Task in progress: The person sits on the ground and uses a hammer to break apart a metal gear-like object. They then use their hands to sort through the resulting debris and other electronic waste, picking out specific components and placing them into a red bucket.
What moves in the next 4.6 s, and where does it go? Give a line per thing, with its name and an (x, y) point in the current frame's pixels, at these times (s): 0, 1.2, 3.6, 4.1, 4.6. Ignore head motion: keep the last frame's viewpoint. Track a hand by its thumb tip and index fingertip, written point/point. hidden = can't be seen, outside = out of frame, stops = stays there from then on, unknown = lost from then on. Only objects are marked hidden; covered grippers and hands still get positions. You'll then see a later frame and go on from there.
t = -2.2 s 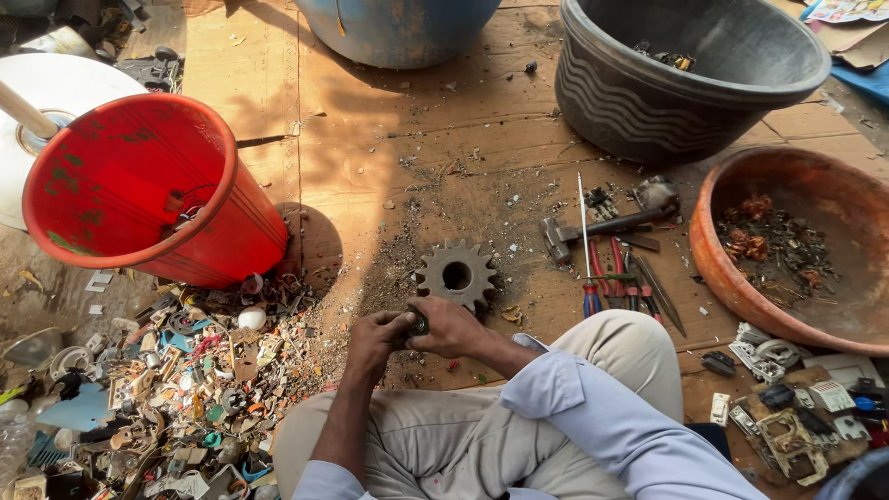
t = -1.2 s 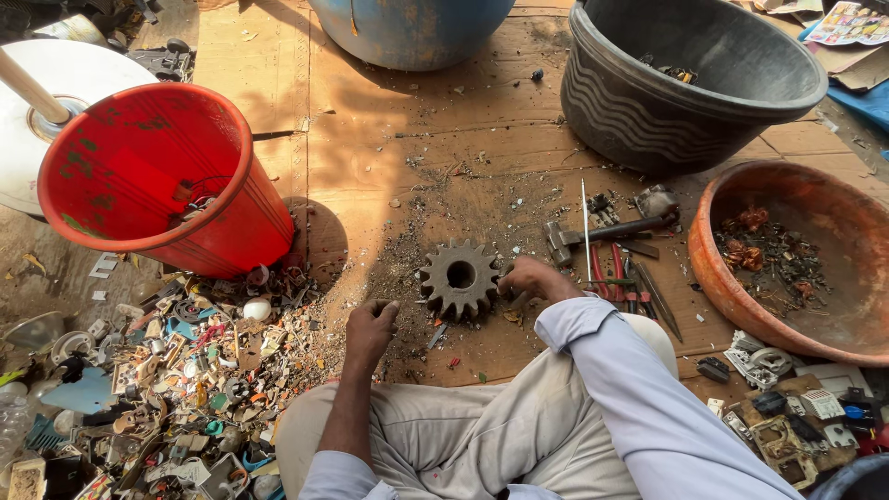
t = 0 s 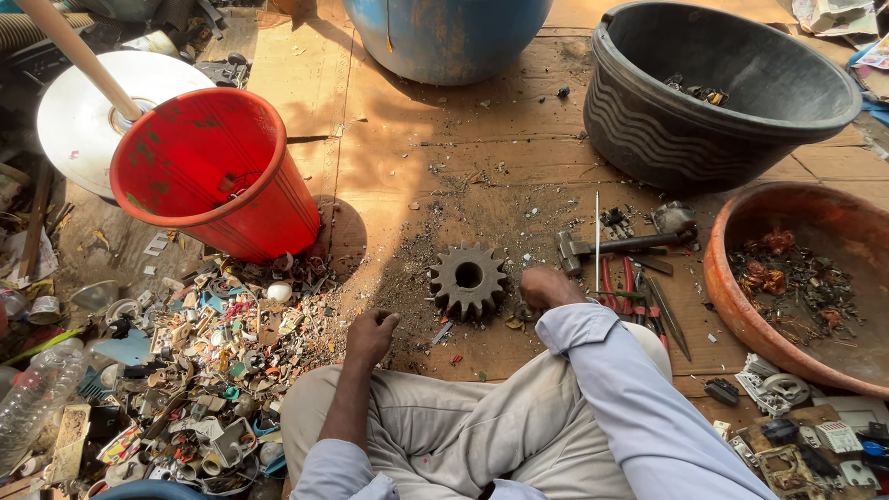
large thin metal hoop: hidden hidden hidden (492, 14) (478, 219)
left hand: (396, 315)/(392, 316) (394, 315)/(387, 328) (409, 270)/(388, 258) (415, 262)/(391, 253) (344, 221)/(378, 221)
right hand: (528, 310)/(531, 302) (517, 282)/(513, 279) unknown

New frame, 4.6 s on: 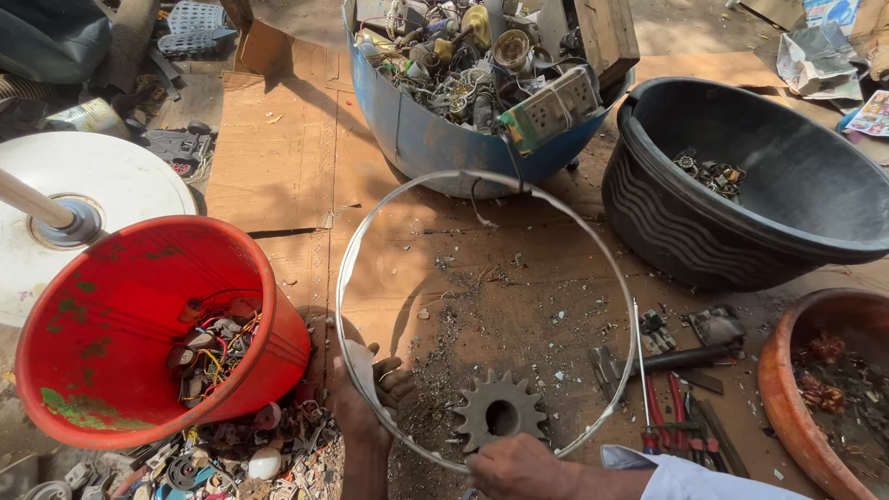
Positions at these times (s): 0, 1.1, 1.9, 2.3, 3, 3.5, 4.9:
large thin metal hoop: (486, 319) (435, 311) stops
black belt with buckle: (535, 67) (535, 67) (512, 100) (502, 70) (443, 300) (431, 300) (431, 300)
small brass bowl: hidden hidden hidden hidden (450, 71) (440, 68) (482, 314)
left hand: (332, 365)/(374, 354) (477, 174)/(468, 156) (478, 147)/(472, 117) (477, 149)/(474, 116) (412, 319)/(402, 301) (420, 360)/(403, 354) (420, 343)/(406, 340)
right hand: (469, 480)/(487, 470) (498, 162)/(515, 154) (512, 125)/(512, 107) (497, 88)/(506, 79) (472, 412)/(465, 400) (445, 100)/(445, 76) (500, 315)/(501, 307)

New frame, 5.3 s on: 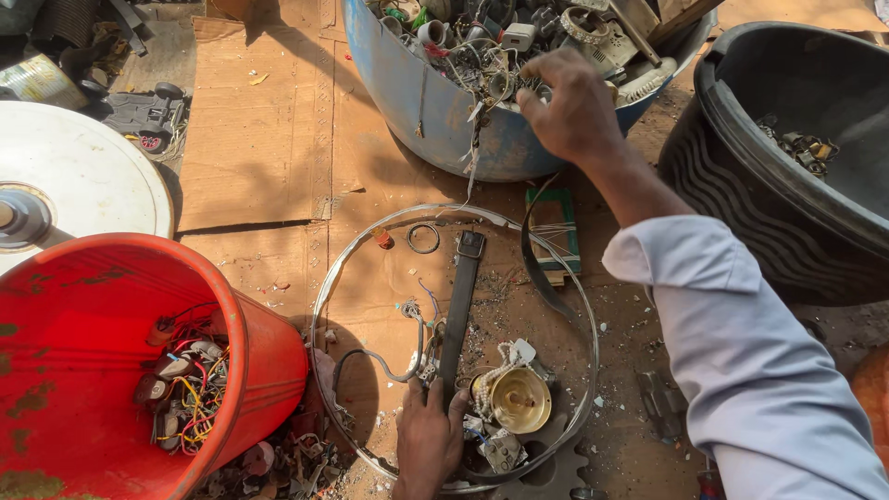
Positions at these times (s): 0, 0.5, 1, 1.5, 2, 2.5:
tangled bunch of wires and cord: (493, 76) (489, 69) (492, 68) (550, 127) (507, 334) (517, 372)
left hand: (463, 394)/(437, 380) (472, 390)/(443, 379) (470, 386)/(442, 374) (466, 384)/(441, 372) (451, 415)/(427, 389) (438, 460)/(417, 438)
right hand: (522, 95)/(528, 74) (487, 86)/(486, 47) (491, 82)/(493, 40) (555, 130)/(560, 117) (521, 323)/(514, 304) (560, 396)/(545, 370)

